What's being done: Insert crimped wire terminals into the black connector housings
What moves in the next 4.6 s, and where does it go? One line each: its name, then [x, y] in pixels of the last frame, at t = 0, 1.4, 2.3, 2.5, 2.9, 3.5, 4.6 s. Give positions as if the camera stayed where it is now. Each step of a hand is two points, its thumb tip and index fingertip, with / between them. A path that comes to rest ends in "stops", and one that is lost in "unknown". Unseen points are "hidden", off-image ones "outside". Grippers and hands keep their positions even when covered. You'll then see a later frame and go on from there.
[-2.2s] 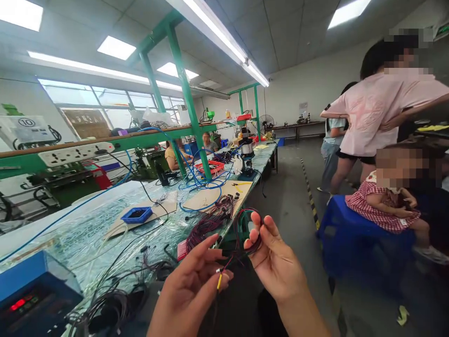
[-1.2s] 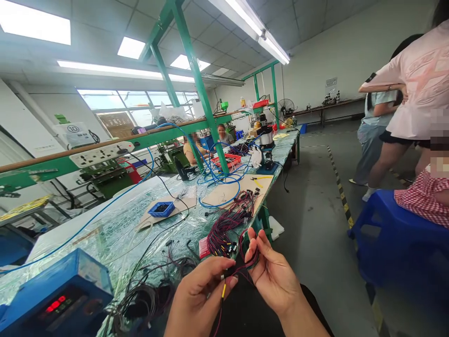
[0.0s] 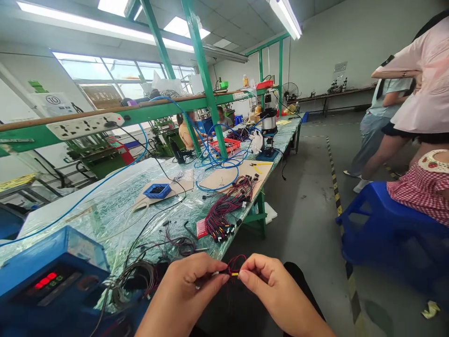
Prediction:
red, black and green wire harness: [234, 268] [231, 293] [229, 301] [227, 300] [228, 281] [223, 272] [217, 274]
left hand: [228, 273]/[228, 282] [228, 285]/[225, 287] [223, 282]/[220, 282] [223, 282]/[222, 283] [231, 277]/[232, 276] [205, 257]/[211, 235] [215, 295]/[225, 312]
right hand: [237, 268]/[242, 283] [234, 291]/[239, 308] [238, 293]/[252, 319] [236, 298]/[248, 328] [223, 284]/[219, 286] [219, 255]/[220, 271] [222, 260]/[223, 264]

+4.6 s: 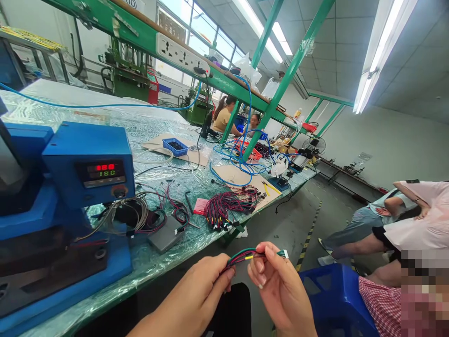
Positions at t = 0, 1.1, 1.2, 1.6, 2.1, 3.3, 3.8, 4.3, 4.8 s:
red, black and green wire harness: [246, 255] [283, 246] [285, 245] [301, 248] [269, 260] [270, 268] [323, 265] [334, 258] [316, 258]
left hand: [235, 271]/[232, 292] [197, 264]/[198, 271] [194, 265]/[195, 272] [187, 320]/[191, 326] unknown
right hand: [268, 247]/[257, 250] [313, 247]/[311, 240] [316, 247]/[314, 240] [329, 247]/[326, 241] [287, 257]/[280, 255] [291, 269]/[287, 260] [364, 266]/[366, 261] [380, 264]/[377, 261] [351, 258]/[343, 252]

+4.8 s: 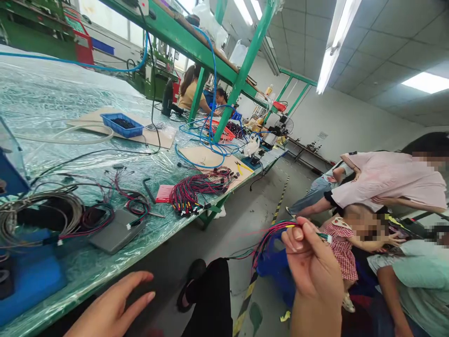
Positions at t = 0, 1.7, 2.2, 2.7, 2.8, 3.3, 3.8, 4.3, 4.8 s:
red, black and green wire harness: [277, 230] hidden [200, 237] [217, 239] [218, 234] [211, 242] [198, 254] [199, 254] [193, 306]

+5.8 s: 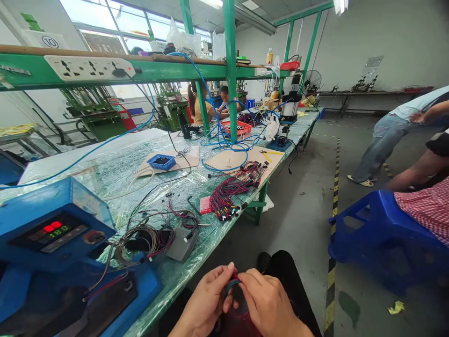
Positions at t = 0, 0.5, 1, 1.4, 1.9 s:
red, black and green wire harness: [235, 284] [244, 282] [246, 282] [239, 273] [229, 272]
left hand: [237, 264]/[236, 275] [236, 282]/[238, 276] [235, 278]/[239, 281] [241, 279]/[243, 272] [221, 266]/[221, 264]
right hand: [247, 282]/[235, 282] [246, 274]/[248, 285] [248, 270]/[251, 280] [242, 265]/[240, 271] [234, 276]/[234, 282]

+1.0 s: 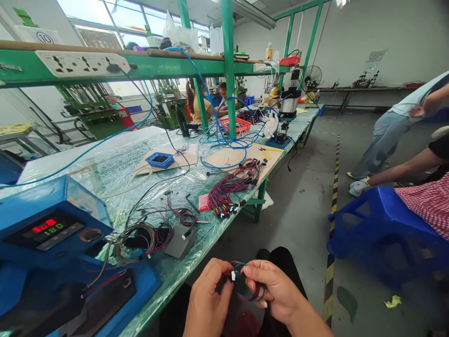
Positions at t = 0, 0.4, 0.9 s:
red, black and green wire harness: [243, 278] [236, 270] [225, 269]
left hand: [232, 275]/[236, 277] [237, 276]/[239, 269] [218, 263]/[218, 261]
right hand: [244, 266]/[248, 276] [238, 261]/[237, 267] [230, 273]/[231, 278]

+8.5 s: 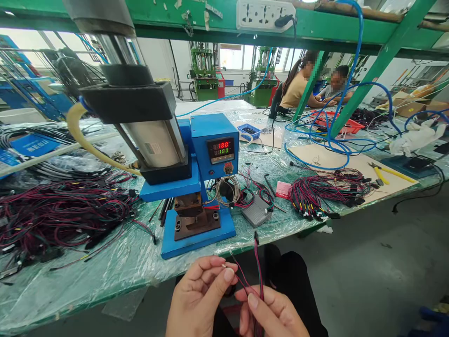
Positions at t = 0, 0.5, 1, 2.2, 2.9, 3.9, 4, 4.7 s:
red, black and green wire harness: [255, 286] [258, 281] [261, 284] [259, 291] [263, 290] [268, 292] [269, 293] [270, 298]
left hand: [232, 268]/[223, 261] [241, 271]/[233, 267] [248, 273]/[238, 269] [238, 273]/[242, 277] [243, 279]/[247, 281] [243, 294]/[249, 291] [245, 294]/[249, 294] [247, 284]/[247, 293]

